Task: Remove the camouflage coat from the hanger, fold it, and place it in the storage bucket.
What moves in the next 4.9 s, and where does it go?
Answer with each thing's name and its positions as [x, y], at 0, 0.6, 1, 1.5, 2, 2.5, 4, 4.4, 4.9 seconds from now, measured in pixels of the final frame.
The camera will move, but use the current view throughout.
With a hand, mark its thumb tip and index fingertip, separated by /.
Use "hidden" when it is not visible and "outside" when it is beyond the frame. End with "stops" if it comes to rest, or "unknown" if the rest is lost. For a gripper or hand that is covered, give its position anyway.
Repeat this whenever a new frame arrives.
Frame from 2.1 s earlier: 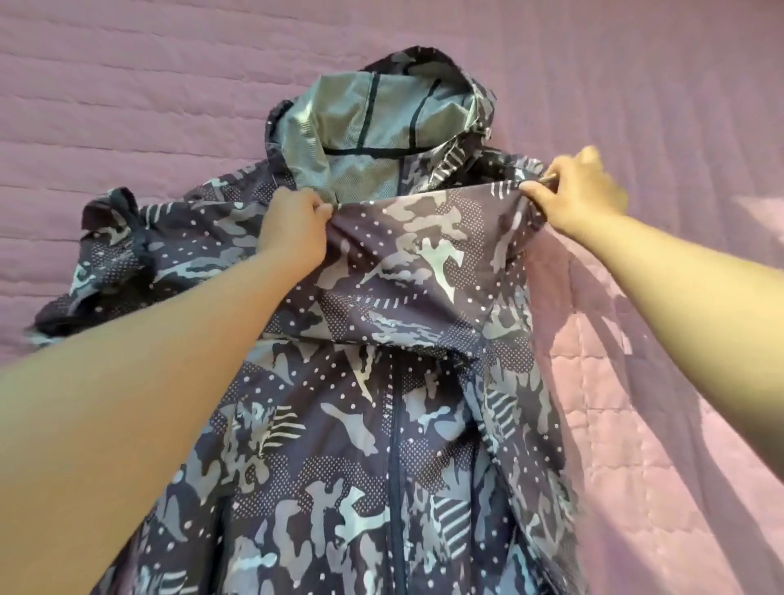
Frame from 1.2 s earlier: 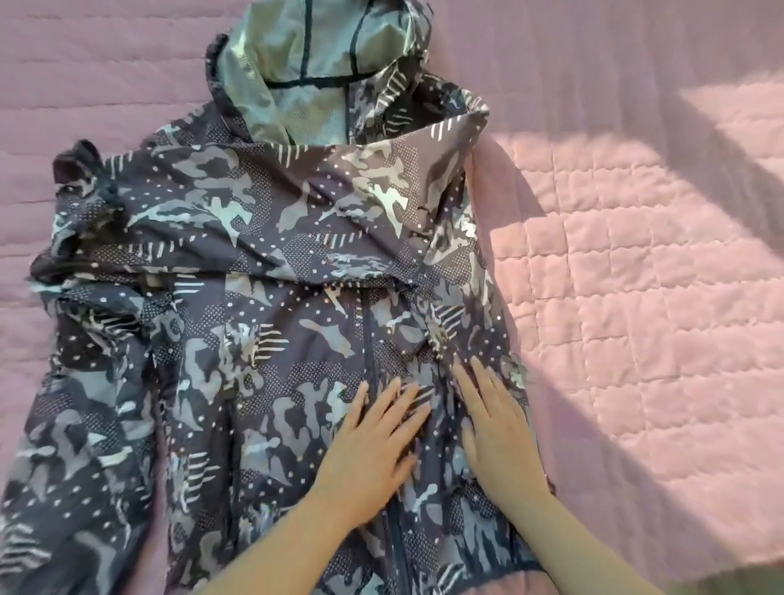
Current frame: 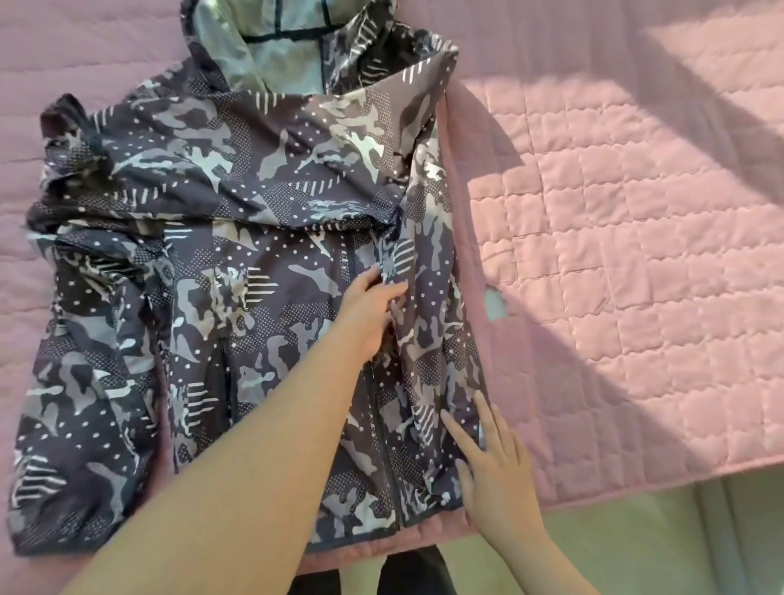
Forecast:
camouflage hooded jacket: [306, 270] [303, 267] [285, 268] [233, 250] [298, 269] [305, 275] [144, 289] [24, 305] outside
left hand: [409, 289]/[390, 268] [175, 169]/[190, 178] [41, 178]/[58, 165] [207, 130]/[157, 12] [223, 220]/[245, 185] [268, 228]/[233, 141] outside outside outside
right hand: [462, 474]/[447, 419] [410, 300]/[404, 293] [331, 243]/[341, 202] [239, 56]/[229, 98] [399, 138]/[420, 121] [329, 224]/[339, 157] outside outside outside

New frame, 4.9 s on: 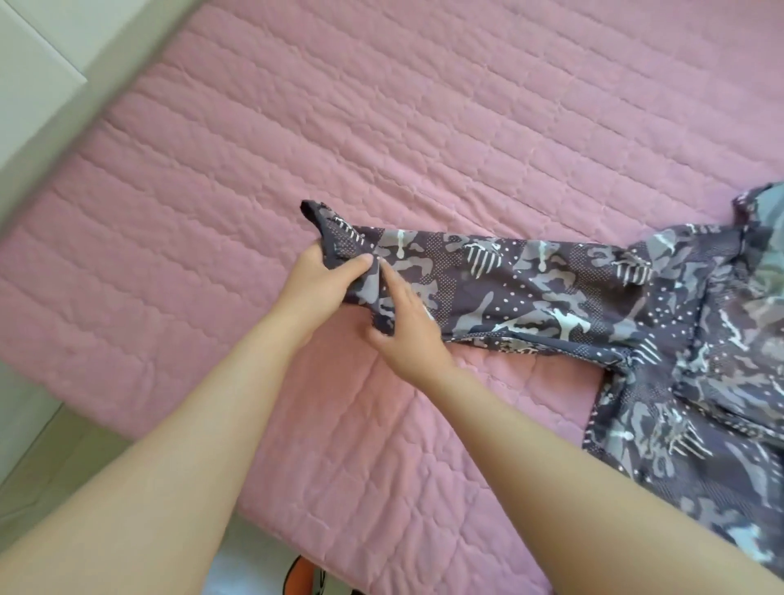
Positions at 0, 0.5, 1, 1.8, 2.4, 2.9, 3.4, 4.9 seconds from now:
camouflage hooded jacket: [704, 429] outside outside [763, 473] outside outside [766, 475] outside
left hand: [367, 254]/[361, 243] [666, 368]/[657, 327] [744, 460]/[742, 381] outside/[752, 307] outside outside [753, 419]/[761, 378] outside
right hand: [366, 326]/[380, 260] outside/[783, 305] outside outside outside outside outside outside

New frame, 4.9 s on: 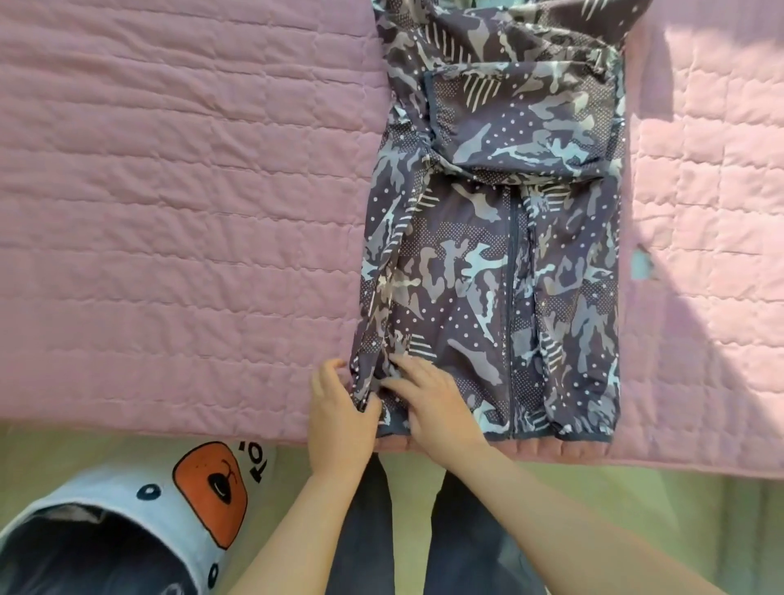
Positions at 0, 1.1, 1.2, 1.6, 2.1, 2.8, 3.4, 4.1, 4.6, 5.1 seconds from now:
camouflage hooded jacket: [496, 190] [510, 194] [509, 195] [512, 194] [517, 192] [514, 190] [529, 126] [517, 155] [492, 269] [506, 264]
left hand: [379, 393]/[351, 366] [437, 281]/[450, 228] [444, 288]/[448, 221] [447, 373]/[471, 265] [398, 376]/[444, 340] [438, 320]/[459, 292] [419, 179]/[422, 192] [406, 216]/[399, 255] [393, 355]/[373, 370] [412, 134]/[397, 123]
right hand: [413, 403]/[386, 385] [437, 315]/[435, 325] [429, 366]/[437, 364] [448, 376]/[464, 360] [545, 358]/[523, 333] [572, 316]/[555, 306] [645, 194]/[602, 217] [610, 235]/[606, 244] [587, 372]/[583, 385] [595, 174]/[606, 146]

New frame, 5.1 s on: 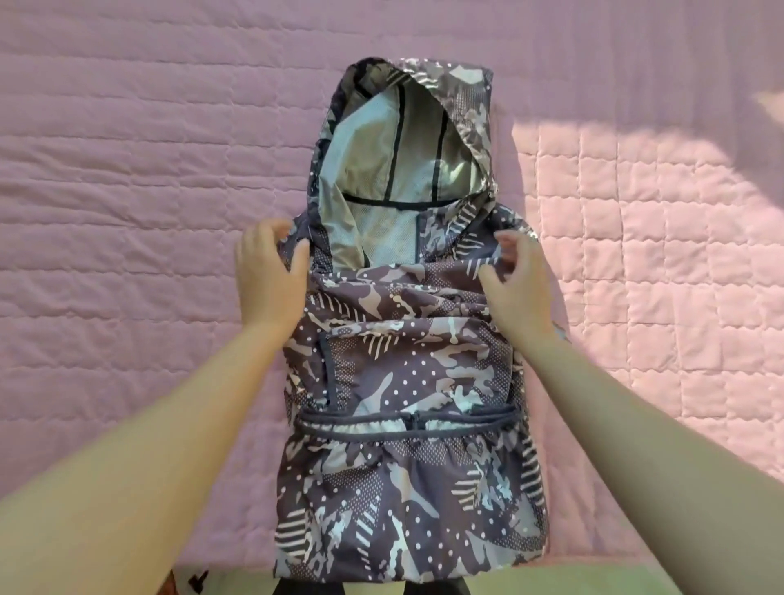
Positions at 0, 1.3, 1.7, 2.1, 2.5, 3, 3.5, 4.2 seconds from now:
camouflage hooded jacket: [407, 356] [399, 322] [403, 324] [404, 375] [406, 387] [405, 387] [406, 379] [409, 403]
left hand: [302, 240]/[290, 228] [308, 189]/[291, 149] [303, 162]/[304, 144] [284, 261]/[295, 203] [359, 344]/[374, 330] [344, 376]/[345, 339] [278, 449]/[364, 426] [295, 460]/[336, 441]
right hand: [483, 266]/[491, 238] [489, 187]/[495, 170] [467, 178]/[470, 160] [537, 257]/[529, 264] [444, 348]/[432, 334] [446, 382]/[443, 336] [545, 434]/[461, 423] [523, 444]/[477, 443]

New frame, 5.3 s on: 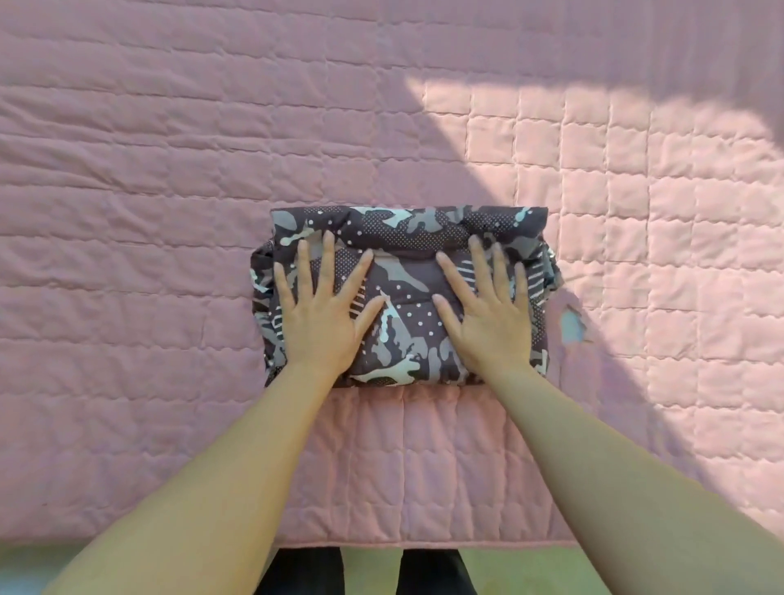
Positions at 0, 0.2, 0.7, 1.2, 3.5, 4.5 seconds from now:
camouflage hooded jacket: [407, 297] [407, 294] [413, 292] [367, 394] outside outside
left hand: [374, 297]/[359, 252] [362, 284]/[328, 241] [306, 261]/[284, 281] [220, 403]/[256, 424] outside outside
right hand: [441, 297]/[448, 254] [455, 289]/[486, 246] [516, 251]/[535, 280] [458, 326]/[459, 362] [41, 586]/[39, 554] outside

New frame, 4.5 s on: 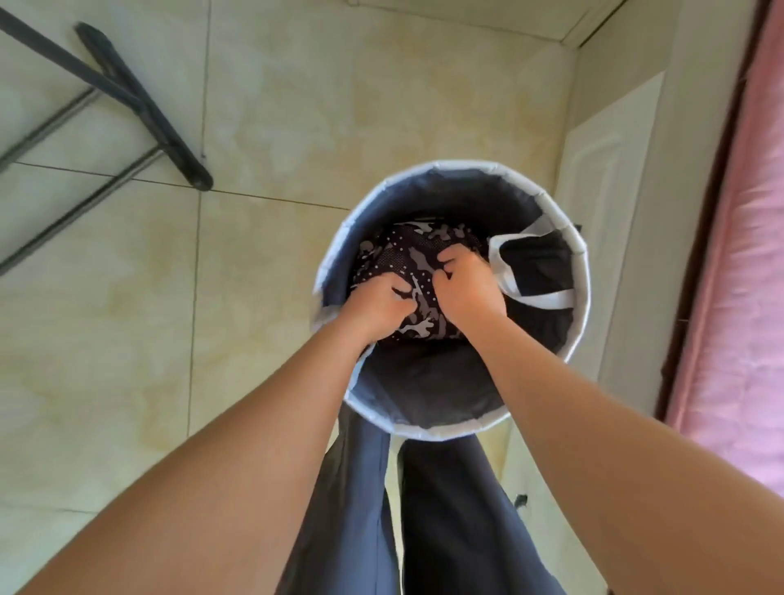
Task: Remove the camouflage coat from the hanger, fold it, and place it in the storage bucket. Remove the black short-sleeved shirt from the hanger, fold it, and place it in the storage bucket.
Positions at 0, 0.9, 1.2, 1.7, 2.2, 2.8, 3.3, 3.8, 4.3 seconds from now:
camouflage hooded jacket: [416, 276] [412, 308] stops

